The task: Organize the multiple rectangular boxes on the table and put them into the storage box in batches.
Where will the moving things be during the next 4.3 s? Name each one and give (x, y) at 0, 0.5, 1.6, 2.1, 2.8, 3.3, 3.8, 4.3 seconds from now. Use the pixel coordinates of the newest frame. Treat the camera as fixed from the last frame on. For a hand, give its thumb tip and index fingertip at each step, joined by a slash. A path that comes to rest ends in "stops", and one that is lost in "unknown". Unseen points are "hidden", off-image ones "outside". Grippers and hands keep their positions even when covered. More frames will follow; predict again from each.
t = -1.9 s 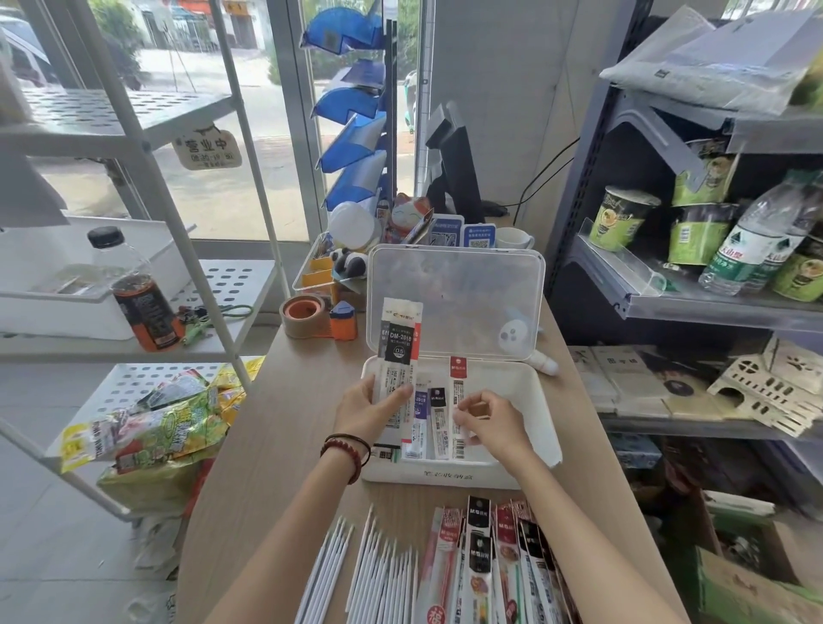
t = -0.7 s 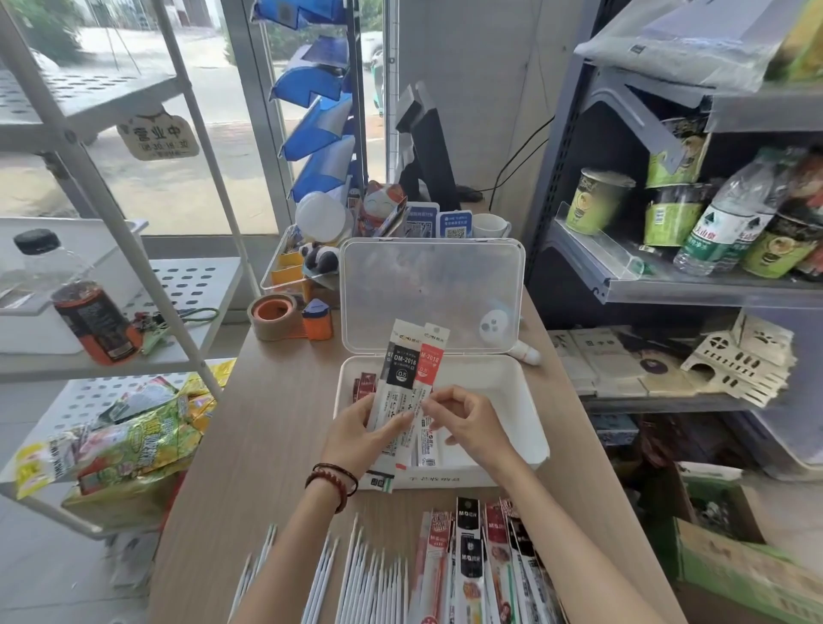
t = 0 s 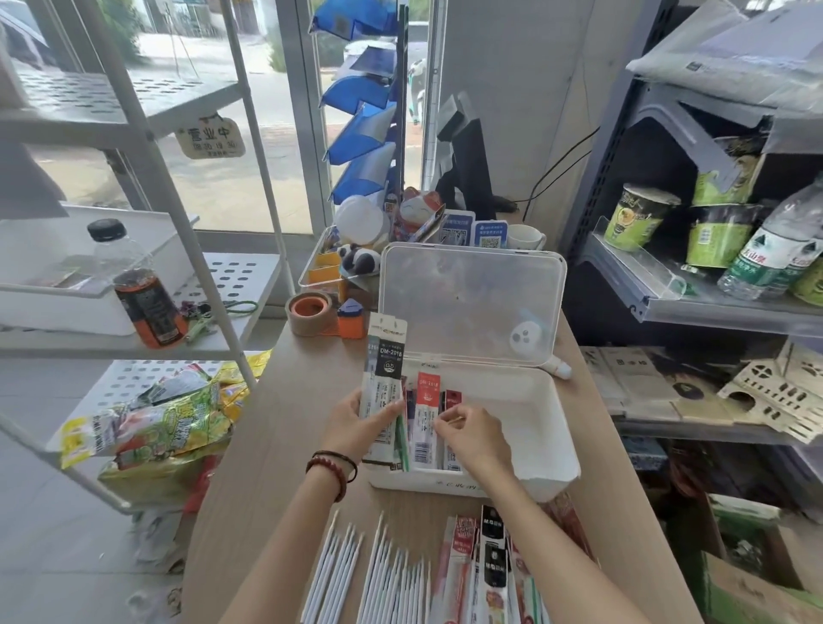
wide black-and-white refill pack: (385, 389) (384, 396) (390, 394) (387, 390) (399, 402) (389, 393) (405, 380) (445, 392)
slim black-topped refill pack: hidden hidden (455, 394) (454, 419) (452, 432) stops
loose white pen refill: hidden hidden hidden hidden hidden hidden (433, 379) (504, 451)
left hand: (404, 404)/(395, 398) (405, 407)/(396, 400) (408, 405)/(399, 397) (397, 393)/(397, 400) (409, 402)/(415, 401) (394, 402)/(399, 396) (413, 383)/(411, 382) (449, 394)/(453, 395)
right hand: (433, 416)/(437, 419) (430, 415)/(429, 407) (444, 396)/(453, 410) (458, 425)/(458, 414) (415, 411)/(420, 411) (399, 409)/(401, 398) (430, 378)/(437, 374) (496, 439)/(499, 436)

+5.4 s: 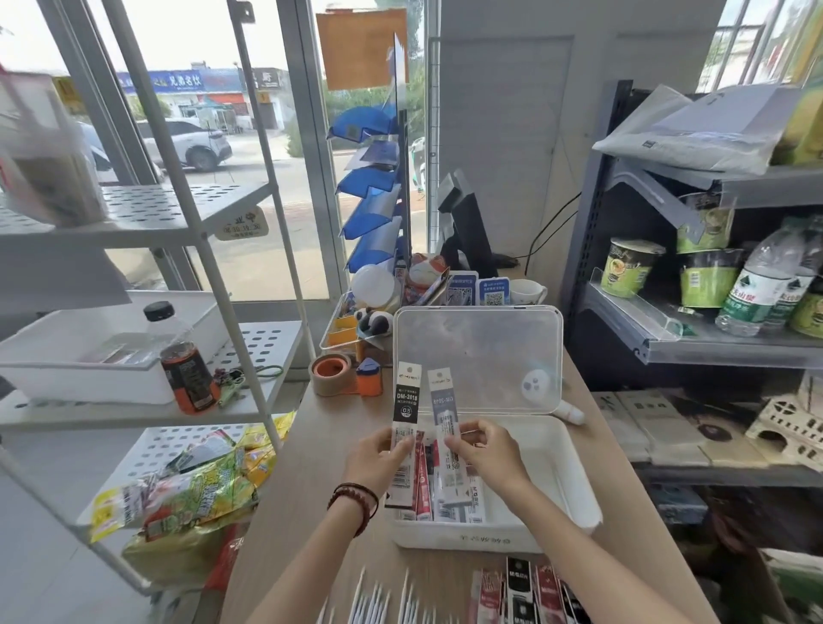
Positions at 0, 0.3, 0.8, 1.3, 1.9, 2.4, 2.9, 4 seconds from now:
wide black-and-white refill pack: (404, 435) (389, 441) (386, 453) (381, 452) (423, 445) (441, 471) (449, 475) (446, 479)
blue-grey refill pack: (447, 432) (450, 450) (445, 461) (440, 489) (442, 483) hidden hidden hidden
pile of red and black refill packs: (557, 598) (557, 598) (557, 598) (557, 598) (557, 598) (557, 598) (557, 598) outside
left hand: (413, 435)/(413, 434) (397, 444)/(397, 442) (395, 456)/(390, 453) (389, 451)/(385, 452) (434, 448)/(420, 441) (449, 481)/(443, 466) (452, 470)/(447, 459) outside
right hand: (444, 436)/(454, 432) (443, 445)/(447, 456) (447, 470)/(443, 457) (441, 488)/(439, 448) (470, 472)/(475, 448) (490, 473)/(491, 454) (493, 473)/(491, 467) outside

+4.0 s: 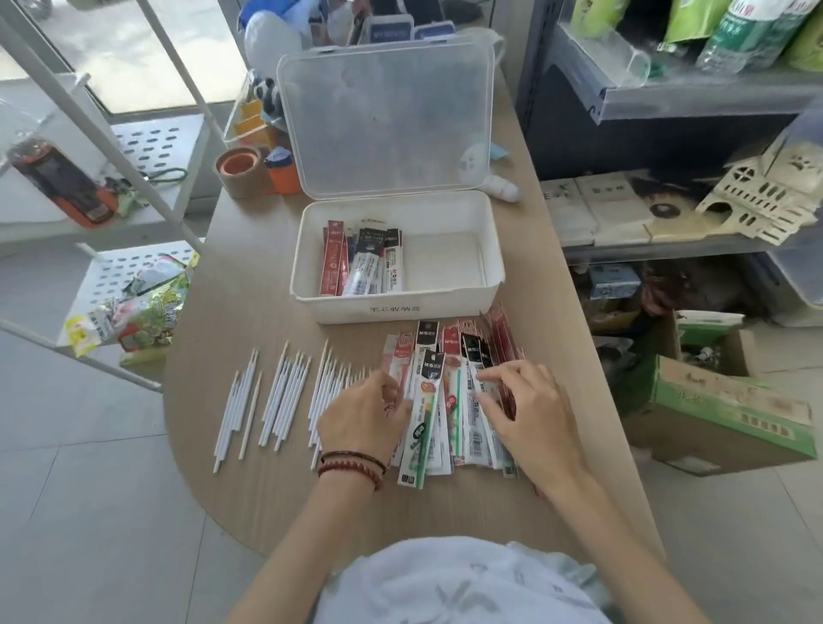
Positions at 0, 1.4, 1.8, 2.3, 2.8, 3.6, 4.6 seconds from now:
bunch of slim refill packs: (422, 409) (431, 401) (441, 394) (420, 377) (389, 374) (337, 388) (322, 220)
pile of red and black refill packs: (482, 399) (492, 392) (500, 391) (492, 393) (483, 387) (446, 345) (446, 345)
left hand: (411, 390)/(396, 383) (459, 389)/(419, 368) (483, 411)/(429, 358) (437, 391)/(415, 368) (409, 387)/(403, 375) (347, 375)/(354, 371) (335, 215)/(330, 217)
right hand: (478, 393)/(477, 377) (478, 391)/(508, 351) (479, 391)/(508, 348) (478, 393)/(511, 349) (481, 377)/(506, 341) (343, 396)/(368, 372) (397, 258)/(405, 257)

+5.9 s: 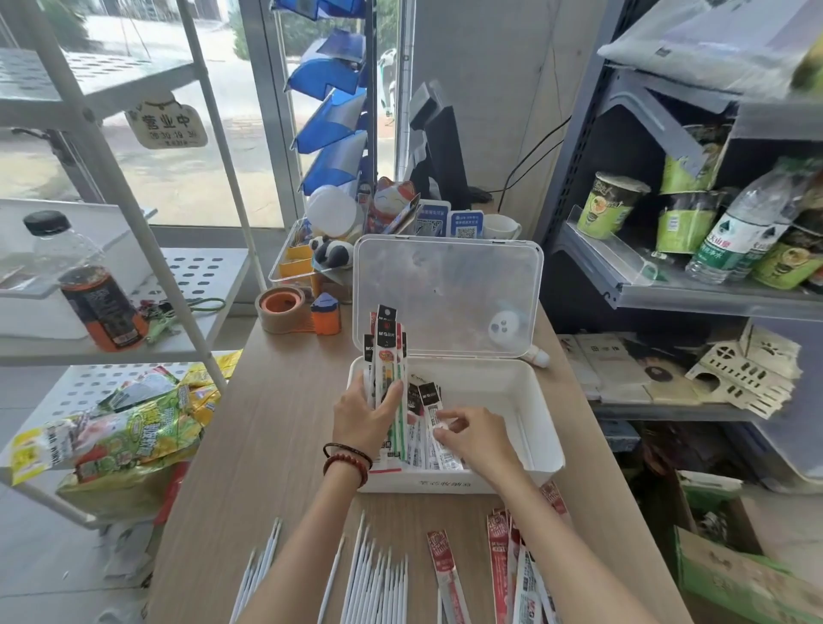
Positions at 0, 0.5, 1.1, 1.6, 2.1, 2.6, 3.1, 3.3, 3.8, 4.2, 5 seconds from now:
bunch of slim refill packs: (386, 386) (397, 392) (413, 397) (417, 400) (400, 391) (400, 386) (397, 390) (402, 391) (409, 396) (404, 395) (399, 391)
slim black-topped refill pack: hidden hidden hidden (446, 393) (466, 390) (448, 411) (437, 424) (437, 424) (437, 424) (437, 424) hidden
slim red-topped refill pack: hidden hidden hidden hidden hidden hidden (415, 390) (419, 392) (424, 397) (472, 386) (437, 423)
left hand: (400, 380)/(394, 379) (412, 387)/(402, 385) (430, 401)/(415, 390) (432, 405)/(419, 399) (419, 393)/(406, 388) (416, 393)/(403, 386) (413, 389)/(405, 389) (416, 389)/(411, 391) (421, 392)/(418, 392) (421, 392)/(414, 393) (414, 389)/(405, 394)
right hand: (433, 428)/(435, 409) (426, 405)/(430, 411) (425, 406)/(429, 413) (441, 406)/(436, 410) (453, 392)/(464, 401) (428, 425)/(444, 410) (425, 414)/(443, 393) (431, 394)/(438, 404) (420, 410)/(429, 409) (461, 394)/(467, 407) (427, 438)/(443, 393)

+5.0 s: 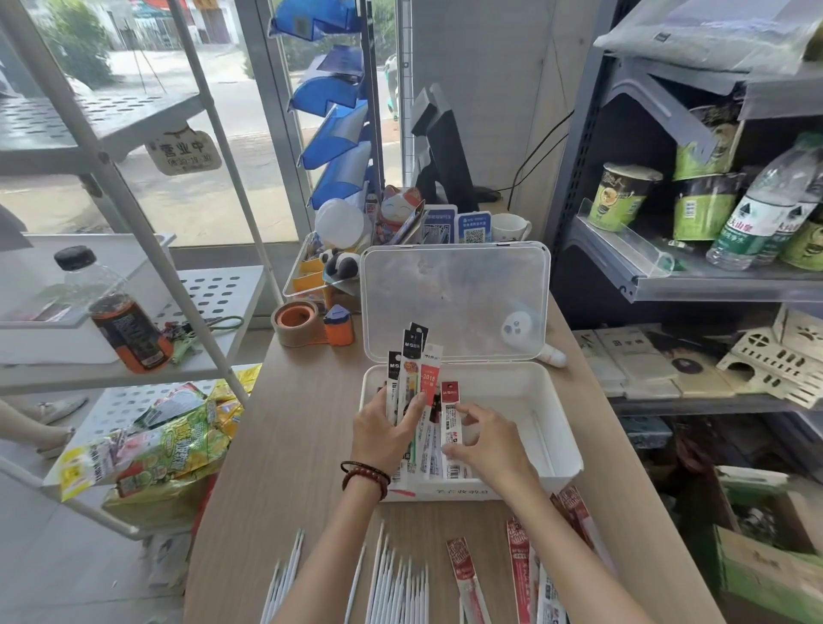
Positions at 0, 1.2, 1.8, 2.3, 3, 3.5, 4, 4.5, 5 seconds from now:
bunch of slim refill packs: (410, 399) (394, 389) (393, 384) (413, 395) (417, 397) (411, 392) (418, 397) (404, 392) (404, 394)
wide red-and-white refill pack: (424, 399) (450, 402) (422, 426) hidden hidden hidden hidden (423, 433) (423, 433)
slim black-topped refill pack: hidden hidden hidden (423, 380) (428, 387) (420, 379) (438, 385) (477, 384) (443, 420)
left hand: (425, 396)/(417, 402) (413, 392)/(410, 409) (408, 389)/(408, 414) (421, 395)/(422, 415) (424, 399)/(424, 417) (419, 391)/(423, 417) (427, 394)/(427, 419) (415, 391)/(417, 413) (408, 385)/(419, 409)
right hand: (441, 444)/(456, 399) (458, 392)/(459, 403) (426, 420)/(423, 404) (423, 391)/(421, 402) (494, 413)/(495, 406) (469, 409)/(470, 402) (435, 392)/(441, 394) (461, 376)/(473, 388) (440, 418)/(446, 413)

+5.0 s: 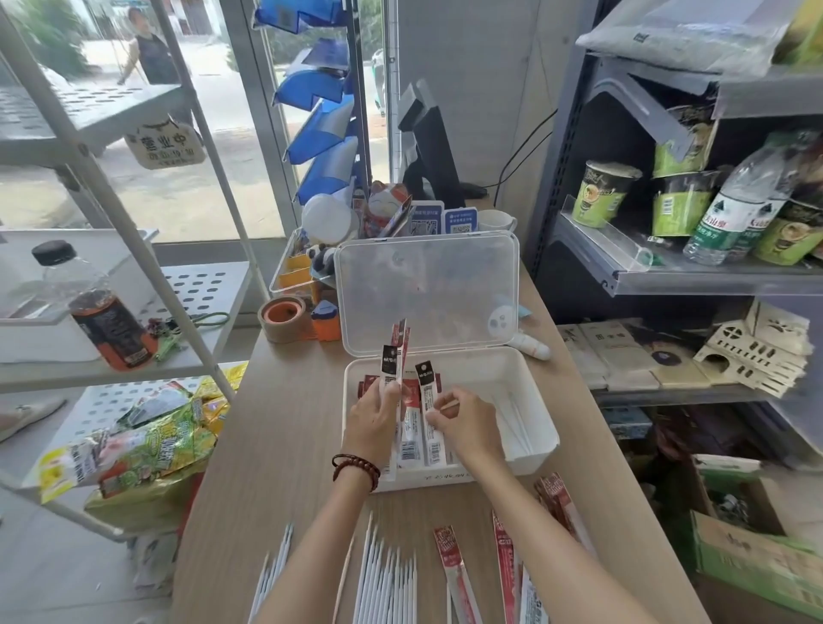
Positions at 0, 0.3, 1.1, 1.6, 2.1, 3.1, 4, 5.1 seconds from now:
slim black-topped refill pack: hidden (409, 379) (432, 394) (434, 415) (431, 416) hidden hidden hidden
slim red refill pack: hidden hidden (394, 372) (396, 374) (387, 372) (416, 369) (370, 414) hidden
slim black-topped refill pack: hidden (387, 396) (386, 395) (389, 395) (394, 389) (387, 390) (299, 394) (434, 398)
left hand: (395, 377)/(407, 401) (409, 386)/(406, 386) (400, 378)/(400, 400) (396, 390)/(405, 401) (408, 380)/(408, 382) (401, 378)/(394, 385) (299, 393)/(311, 405) (409, 399)/(409, 395)
right hand: (428, 410)/(434, 405) (434, 397)/(440, 396) (439, 386)/(438, 392) (440, 408)/(445, 405) (418, 386)/(420, 403) (425, 385)/(425, 392) (378, 423)/(373, 414) (429, 411)/(442, 398)

